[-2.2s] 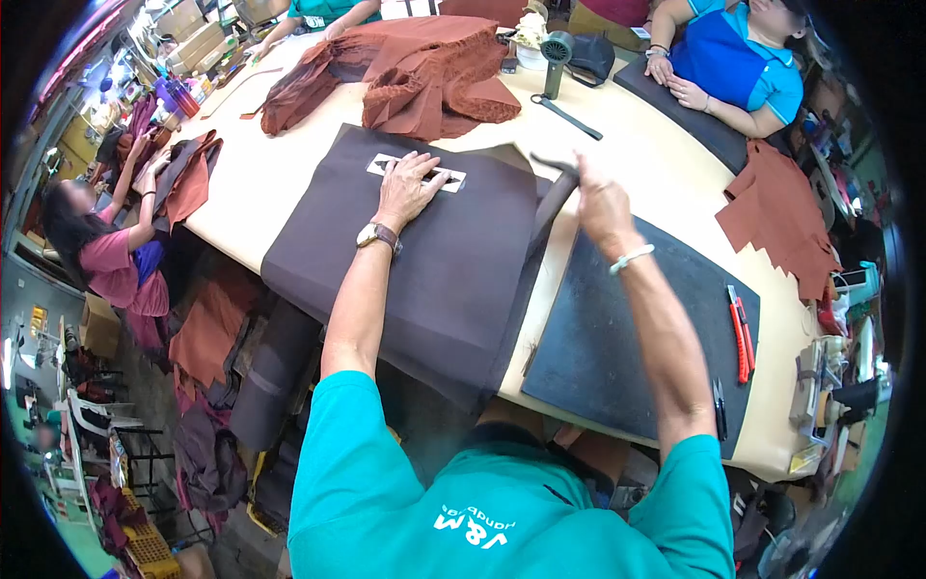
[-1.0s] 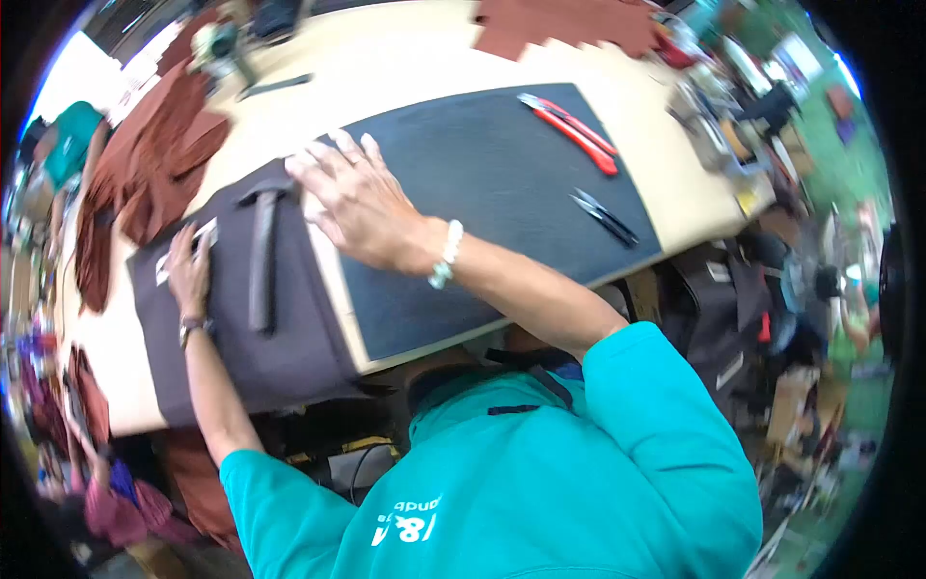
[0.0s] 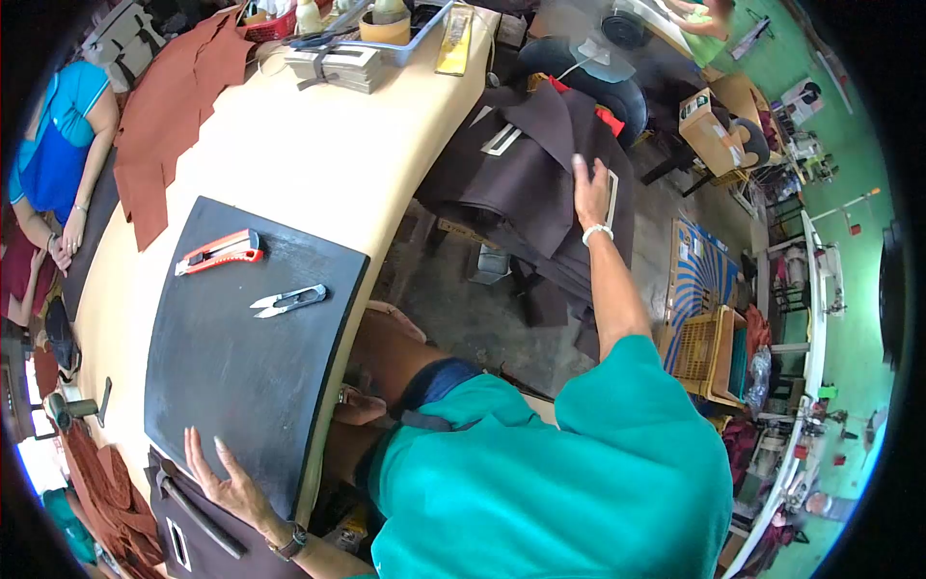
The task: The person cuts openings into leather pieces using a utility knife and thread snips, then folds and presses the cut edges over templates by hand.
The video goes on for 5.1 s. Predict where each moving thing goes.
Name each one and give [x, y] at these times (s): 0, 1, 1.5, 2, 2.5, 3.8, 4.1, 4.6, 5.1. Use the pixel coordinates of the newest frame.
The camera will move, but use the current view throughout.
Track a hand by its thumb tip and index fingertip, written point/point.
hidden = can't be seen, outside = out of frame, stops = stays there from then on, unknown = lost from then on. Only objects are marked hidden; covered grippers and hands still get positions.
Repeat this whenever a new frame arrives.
dark fabric panel with white slot template: [596, 232] [594, 228] [595, 225] [628, 213] [427, 314] outside outside outside outside
left hand: [214, 444]/[190, 430] [238, 429]/[217, 416] [238, 429]/[217, 416] [241, 427]/[219, 415] [263, 430]/[299, 378] outside/[246, 559] outside outside outside
right hand: [577, 159]/[600, 159] [632, 264]/[624, 268] [633, 268]/[635, 283] [665, 203]/[652, 220] [541, 276]/[525, 251] [277, 566]/[264, 578] [339, 571]/outside outside outside

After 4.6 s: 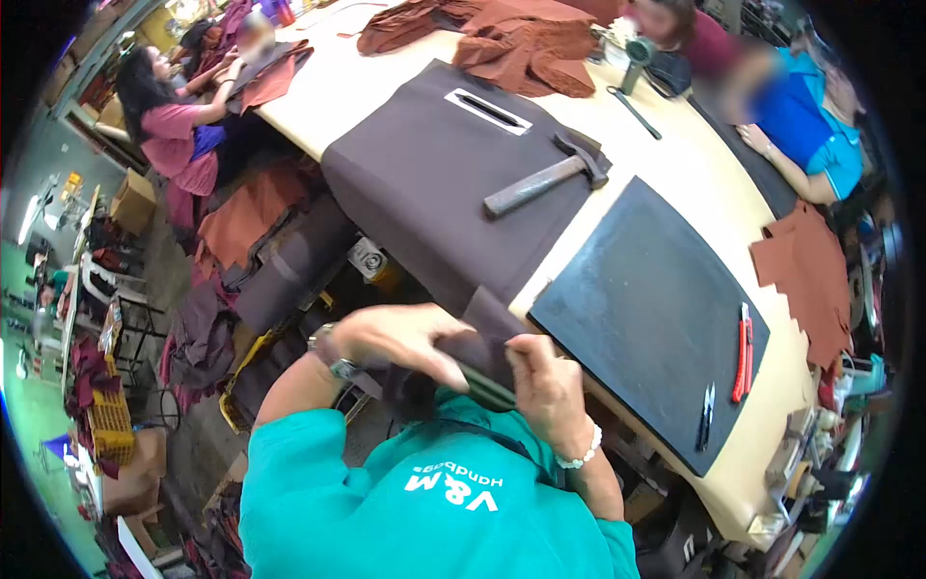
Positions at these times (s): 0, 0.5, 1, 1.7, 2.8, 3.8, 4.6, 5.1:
dark fabric panel with white slot template: [470, 355] [423, 363] [573, 306] [590, 315] [583, 295] stops
red utility knife: [742, 355] [742, 355] [742, 355] [742, 355] [745, 344] [652, 305] [660, 278] [663, 300]
black thread snips: [706, 417] [706, 417] [706, 417] [705, 418] [696, 400] stops
left hand: [468, 385]/[475, 354] [368, 289]/[360, 273] [639, 179]/[660, 146] [631, 362]/[634, 297] [632, 316]/[632, 257] unknown
right hand: [510, 355]/[513, 348] [466, 443]/[484, 421] [666, 389]/[685, 380] [704, 438]/[712, 438] [739, 363]/[754, 364] [656, 336]/[669, 298] [671, 290]/[669, 284] [676, 319]/[667, 297]

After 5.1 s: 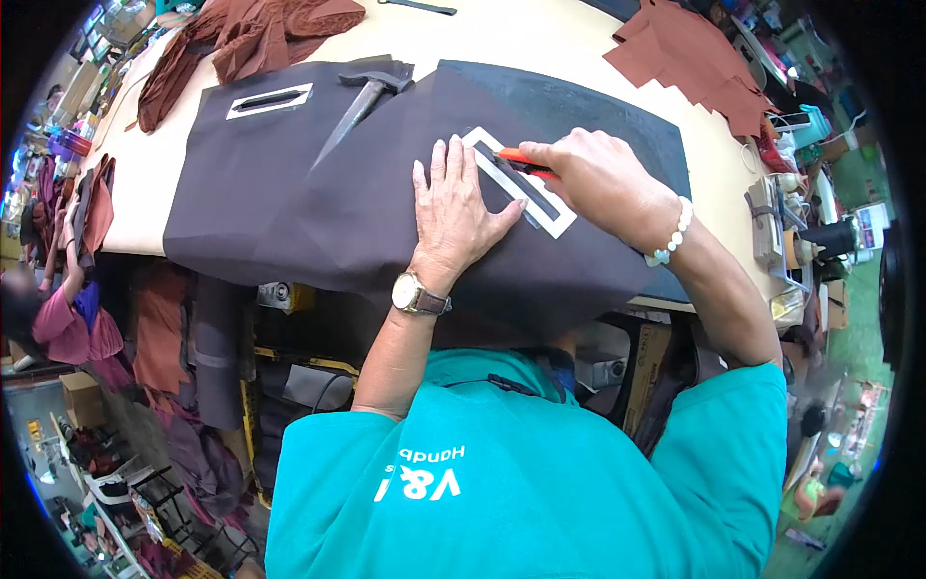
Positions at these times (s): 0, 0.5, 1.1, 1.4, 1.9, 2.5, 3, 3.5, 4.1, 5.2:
dark fabric panel with white slot template: [449, 210] [449, 210] [449, 210] [449, 210] [425, 230] [465, 228] [447, 239] [457, 228] [468, 239] [481, 222]
red utility knife: [527, 162] [570, 203] [635, 170] [642, 141] [646, 158] stops
black thread snips: [636, 238] [636, 238] [636, 238] [636, 238] [625, 230] [627, 225] [538, 194] [511, 200] [515, 211] [519, 231]
left hand: [520, 204]/[465, 145] [518, 204]/[464, 142] [467, 174]/[385, 119] [375, 191]/[328, 168] [333, 181]/[310, 167] [416, 188]/[401, 198] [426, 138]/[419, 150] [447, 146]/[451, 142] [474, 169]/[475, 162] [489, 173]/[497, 182]
right hand: [553, 173]/[530, 156] [609, 219]/[571, 186] [651, 181]/[647, 181] [660, 153]/[659, 153] [639, 233]/[638, 224] [638, 216]/[637, 203] [535, 152]/[510, 150] [516, 175]/[504, 190] [516, 185]/[518, 197] [534, 215]/[527, 233]

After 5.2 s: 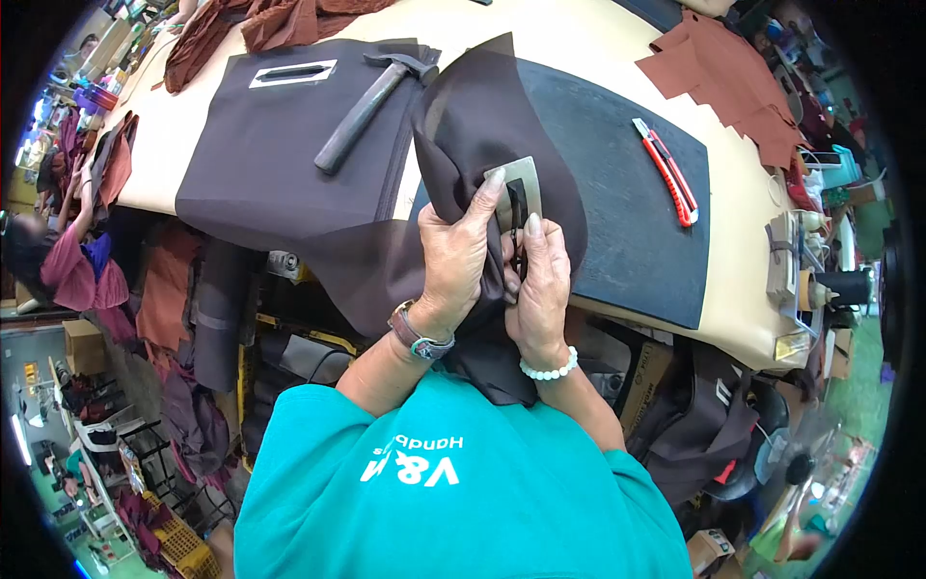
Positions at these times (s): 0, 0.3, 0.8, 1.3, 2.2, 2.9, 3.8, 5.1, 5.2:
dark fabric panel with white slot template: [485, 217] [497, 211] [511, 195] [539, 220] [536, 230] [417, 206] [459, 202] [441, 195] [439, 182]
black thread snips: [518, 232] [531, 230] [540, 227] hidden hidden [671, 228] [585, 235] [571, 231] [569, 255]
left hand: [493, 168]/[501, 178] [508, 178]/[516, 190] [525, 175]/[529, 184] [568, 148]/[573, 143] [569, 176]/[577, 161] [404, 122]/[432, 110] [565, 174]/[573, 175] [543, 165]/[555, 175] [537, 168]/[551, 175]
right hand: [537, 217]/[528, 234] [549, 211]/[545, 227] [555, 217]/[554, 230] [626, 226]/[629, 218] [605, 243]/[627, 206] [624, 205]/[654, 160] [606, 220]/[586, 223] [584, 222]/[576, 225] [590, 234]/[573, 239]

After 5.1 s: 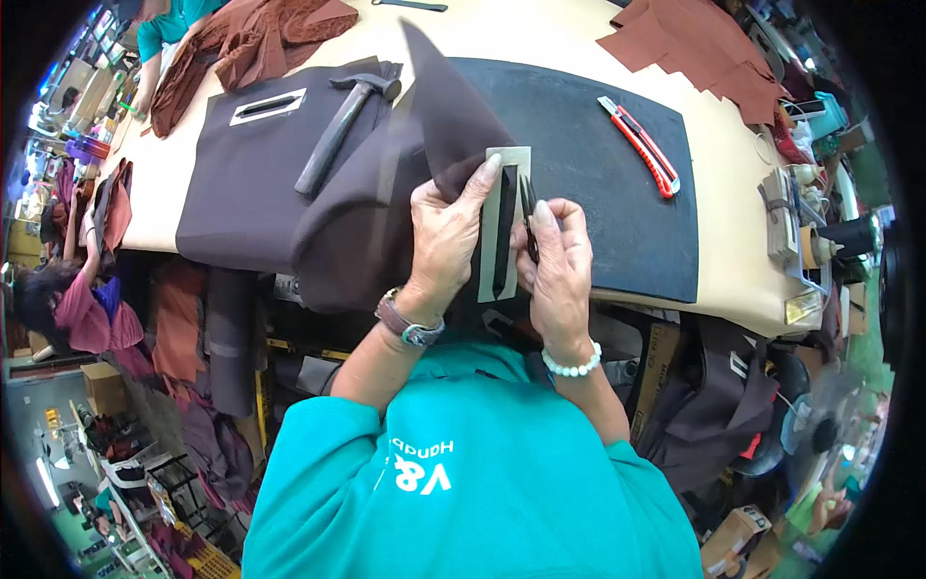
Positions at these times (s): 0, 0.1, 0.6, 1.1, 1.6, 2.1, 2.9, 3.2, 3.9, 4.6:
dark fabric panel with white slot template: [405, 203] [401, 191] [415, 200] [429, 206] [432, 231] [438, 229] [444, 251] [444, 252] [452, 236] [452, 253]
black thread snips: [530, 217] [529, 241] [524, 238] [531, 230] [592, 235] [639, 240] stops
left hand: [491, 158]/[507, 165] [487, 161]/[504, 166] [495, 185]/[507, 222] [503, 183]/[521, 201] [506, 169]/[512, 164] [508, 177]/[516, 166] [508, 185]/[515, 176] [505, 192]/[516, 185] [366, 168]/[357, 155] [511, 228]/[520, 217]
right hand: [542, 206]/[539, 211] [550, 217]/[536, 225] [548, 213]/[536, 221] [551, 214]/[544, 222] [581, 222]/[590, 208] [531, 196]/[533, 177] [532, 182]/[533, 178] [525, 156]/[521, 147] [565, 233]/[568, 182] [568, 252]/[563, 224]

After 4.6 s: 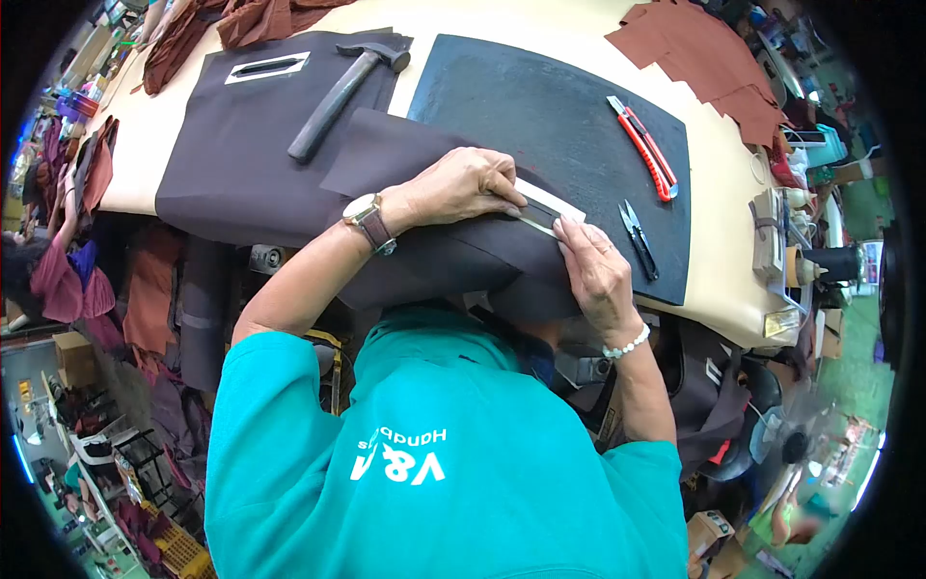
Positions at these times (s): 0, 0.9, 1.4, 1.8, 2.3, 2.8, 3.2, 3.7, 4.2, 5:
dark fabric panel with white slot template: [449, 232] [443, 231] [421, 229] [356, 183] [437, 76] [470, 104] [477, 111] [487, 134] [480, 135] [456, 130]
left hand: [512, 212]/[522, 202] [450, 193]/[444, 175] [436, 214]/[438, 138] [488, 210]/[422, 114] [508, 159]/[545, 143] [516, 224]/[518, 186] [508, 231]/[498, 210] [533, 225]/[536, 207] [514, 224]/[506, 217] [443, 242]/[435, 230]
right hand: [567, 242]/[567, 214] [514, 199]/[535, 148] [463, 209]/[481, 144] [383, 77]/[387, 79] [678, 145]/[710, 136] [563, 214]/[563, 189] [566, 226]/[561, 193] [567, 228]/[562, 205] [540, 203]/[554, 155] [470, 219]/[474, 160]

